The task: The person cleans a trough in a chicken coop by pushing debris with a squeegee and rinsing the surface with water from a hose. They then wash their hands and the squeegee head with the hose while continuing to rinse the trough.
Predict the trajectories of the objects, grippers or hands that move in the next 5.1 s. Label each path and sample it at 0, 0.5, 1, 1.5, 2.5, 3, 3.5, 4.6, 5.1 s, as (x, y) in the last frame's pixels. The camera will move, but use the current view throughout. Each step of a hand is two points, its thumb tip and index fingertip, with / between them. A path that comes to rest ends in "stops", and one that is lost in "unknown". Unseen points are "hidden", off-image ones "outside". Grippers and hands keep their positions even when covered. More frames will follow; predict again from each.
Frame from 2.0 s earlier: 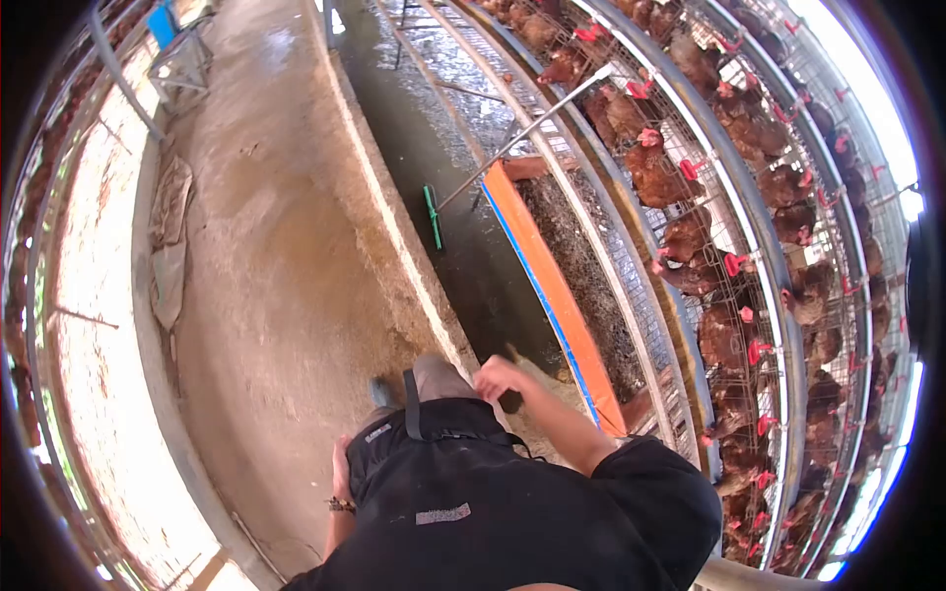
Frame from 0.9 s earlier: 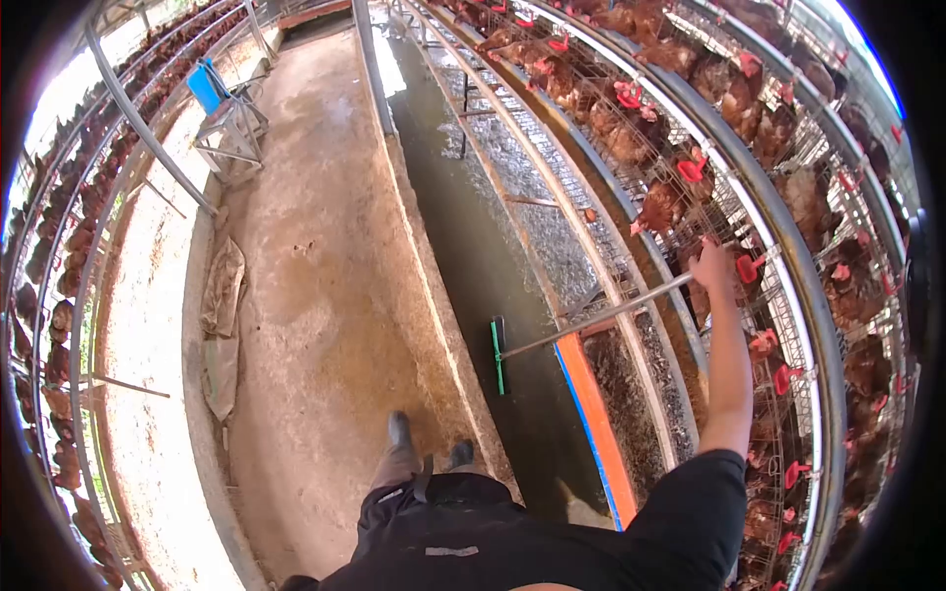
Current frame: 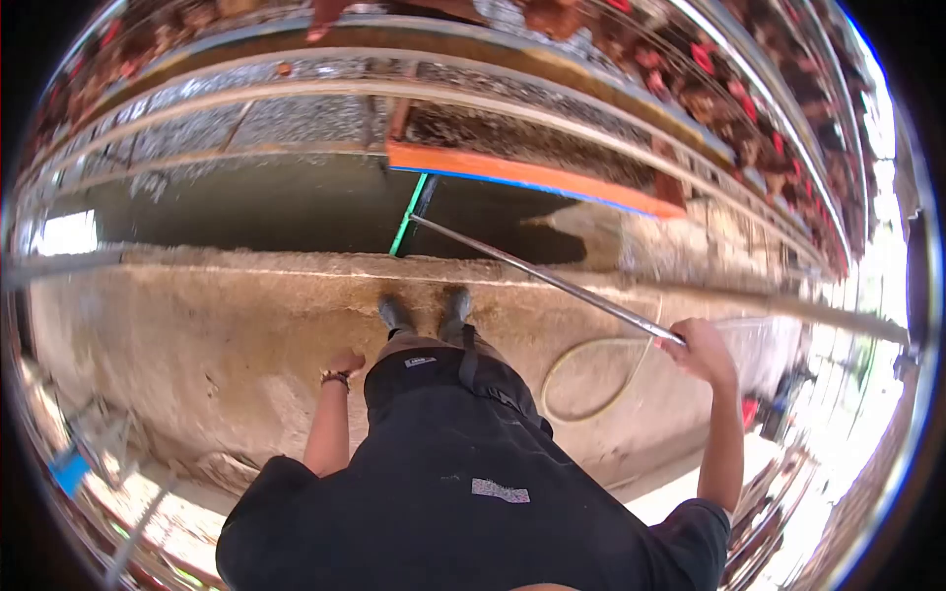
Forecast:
green squeegee with metal handle: (532, 270) (603, 328) (598, 310) (582, 299) (522, 329) (598, 313) (575, 278) (387, 242) (320, 244)
left hand: (362, 356)/(352, 358) (543, 330)/(529, 328) (571, 356)/(555, 357) (554, 302)/(550, 311) (491, 348)/(488, 363) (577, 332)/(572, 338) (543, 293)/(542, 309) (319, 284)/(323, 298) (224, 339)/(238, 355)
right hand: (662, 342)/(677, 346) (621, 443)/(613, 459) (549, 418)/(542, 424) (523, 377)/(520, 378) (487, 452)/(475, 461) (556, 401)/(542, 407) (526, 337)/(511, 347) (401, 234)/(402, 242) (310, 256)/(311, 267)

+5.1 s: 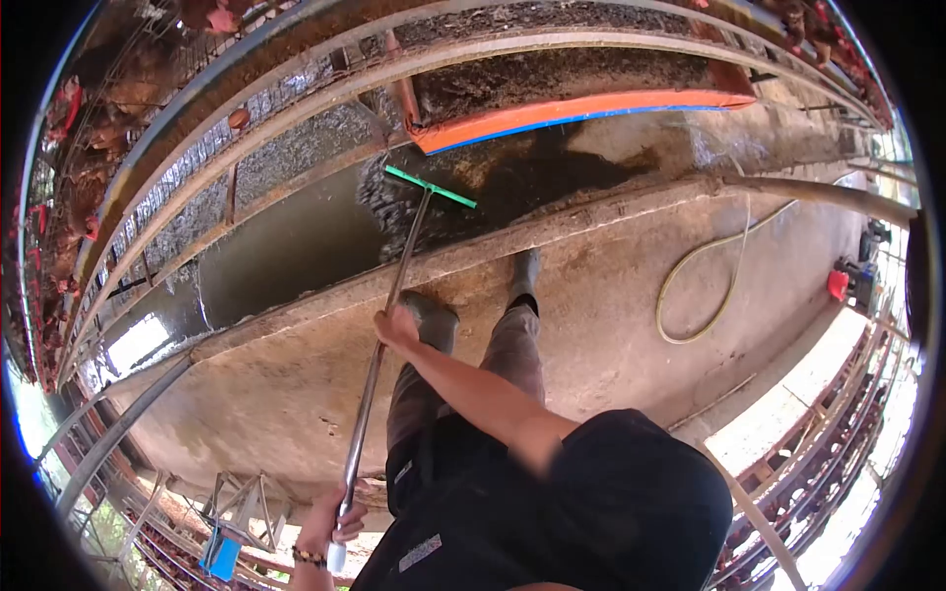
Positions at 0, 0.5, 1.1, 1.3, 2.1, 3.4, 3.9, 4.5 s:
green squeegee with metal handle: (390, 307) (576, 229) (474, 276) (413, 319) (575, 259) (215, 389) (274, 372) (206, 371)
left hand: (341, 484)/(364, 489) (547, 313)/(555, 311) (422, 401)/(436, 390) (359, 454)/(376, 443) (531, 381)/(532, 364) (166, 479)/(179, 468) (218, 513)/(221, 483) (153, 435)/(158, 422)
right hand: (382, 312)/(388, 319) (583, 186)/(583, 196) (472, 243)/(477, 248) (413, 285)/(421, 292) (572, 218)/(574, 229) (242, 340)/(244, 349) (312, 310)/(317, 316) (257, 312)/(259, 320)

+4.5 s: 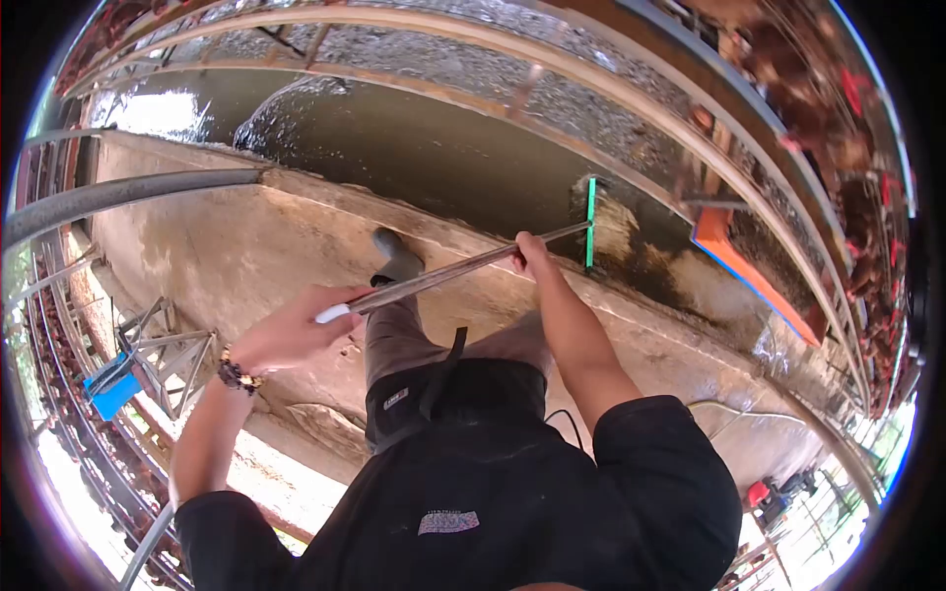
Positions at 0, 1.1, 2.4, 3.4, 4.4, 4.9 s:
green squeegee with metal handle: (470, 264) (327, 214) (199, 183) (382, 197) (193, 196) (454, 223)
left hand: (360, 319)/(372, 294) (145, 328)/(165, 302) (76, 291)/(87, 277) (242, 215)/(267, 190) (86, 321)/(92, 289) (355, 331)/(346, 329)
right hand: (519, 236)/(516, 245) (378, 184)/(371, 197) (236, 169)/(236, 176) (440, 195)/(436, 205) (231, 175)/(231, 181) (457, 213)/(478, 216)

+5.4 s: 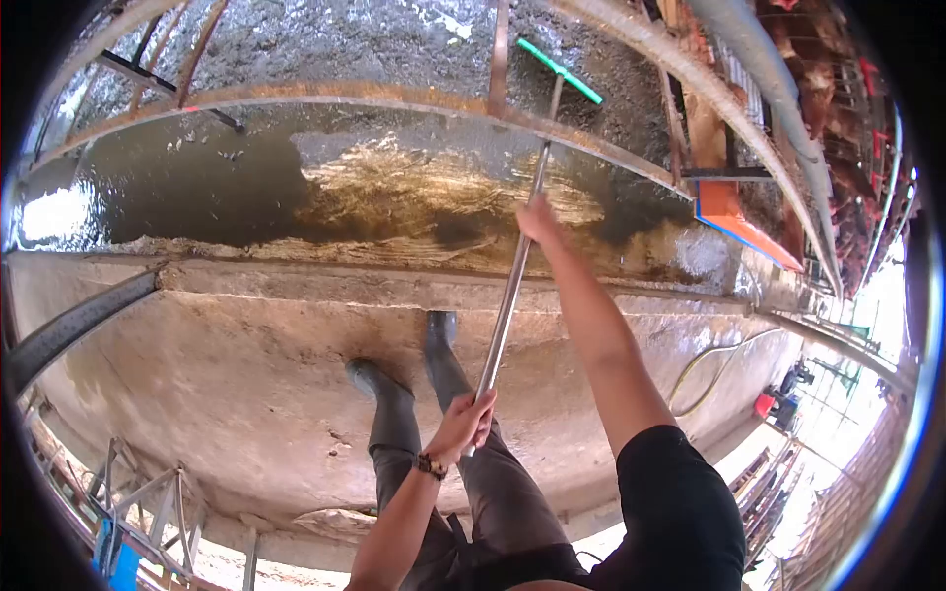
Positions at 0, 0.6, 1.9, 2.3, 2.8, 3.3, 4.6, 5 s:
green squeegee with metal handle: (520, 259) (438, 319) (691, 340) (591, 351) (104, 366) outside (792, 418) (802, 407)
left hand: (490, 391)/(485, 415) (405, 547)/(404, 565) (696, 425)/(681, 447) (563, 504)/(534, 536) unknown
right hand: (519, 204)/(535, 202) (423, 334)/(450, 314) (675, 299)/(669, 299) (560, 301)/(562, 299) (144, 291)/(133, 313) (332, 472)/(343, 479) (793, 482)/(788, 468) (802, 475)/(800, 472)

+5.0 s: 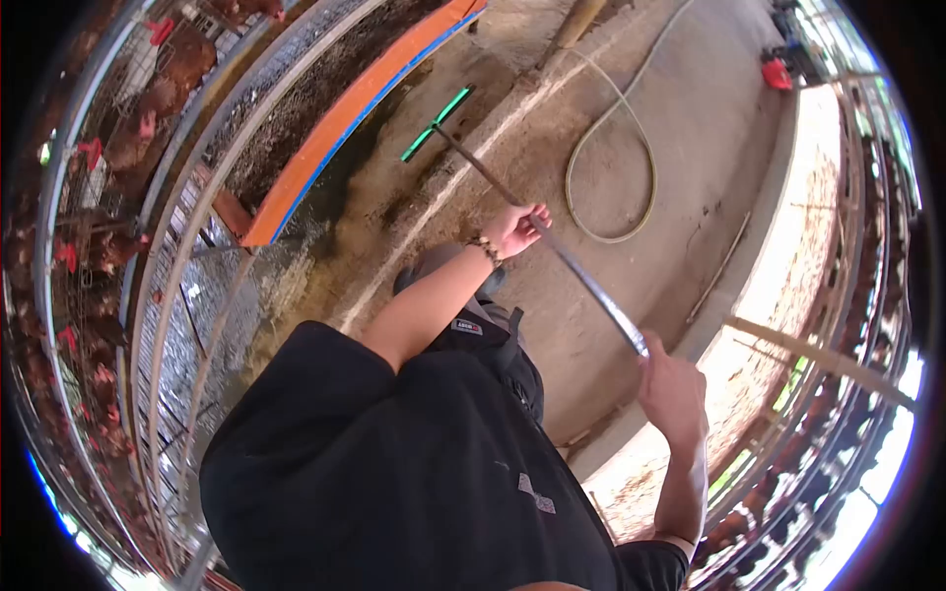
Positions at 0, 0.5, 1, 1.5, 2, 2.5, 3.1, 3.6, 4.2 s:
green squeegee with metal handle: (520, 211) (490, 118) (386, 157) (554, 61) (444, 92) (362, 184) (549, 55) (399, 94) (417, 155)
left hand: (530, 208)/(538, 210) (493, 128)/(497, 129) (373, 176)/(381, 174) (572, 67)/(577, 67) (445, 108)/(444, 106) (345, 216)/(356, 209) (540, 70)/(546, 69) (400, 113)/(401, 111) (433, 155)/(437, 155)
right hand: (649, 360)/(653, 344) (599, 119)/(605, 120) (485, 123)/(482, 122) (713, 31)/(718, 35) (543, 24)/(551, 21) (450, 105)/(458, 101) (685, 24)/(692, 20) (468, 21)/(480, 15) (547, 85)/(552, 84)

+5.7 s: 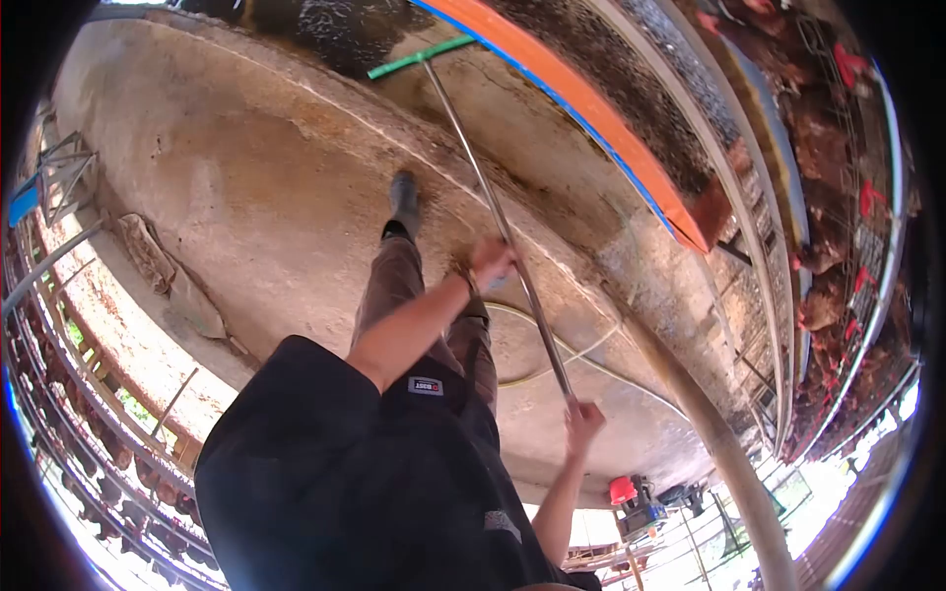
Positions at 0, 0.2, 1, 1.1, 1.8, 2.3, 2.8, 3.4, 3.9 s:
green squeegee with metal handle: (498, 217) (580, 309) (436, 103) (412, 103) (420, 172) (421, 172) (424, 164) stops
yellowish water hose: (578, 356) (578, 356) (578, 356) (578, 356) (578, 356) (628, 267) (617, 259) (577, 258) (516, 244)
left hand: (517, 264)/(518, 259) (595, 368)/(592, 368) (461, 125)/(465, 126) (432, 120)/(436, 121) (425, 182)/(426, 184) (434, 187)/(426, 185) (529, 187)/(519, 169) (533, 113)/(532, 123) (483, 65)/(479, 74)
right hand: (570, 400)/(572, 412) (614, 486)/(614, 502) (549, 246)/(555, 258) (509, 246)/(512, 256) (612, 255)/(616, 256) (631, 266)/(635, 275) (631, 259)/(631, 267) (617, 269)/(618, 282) (527, 234)/(529, 249)

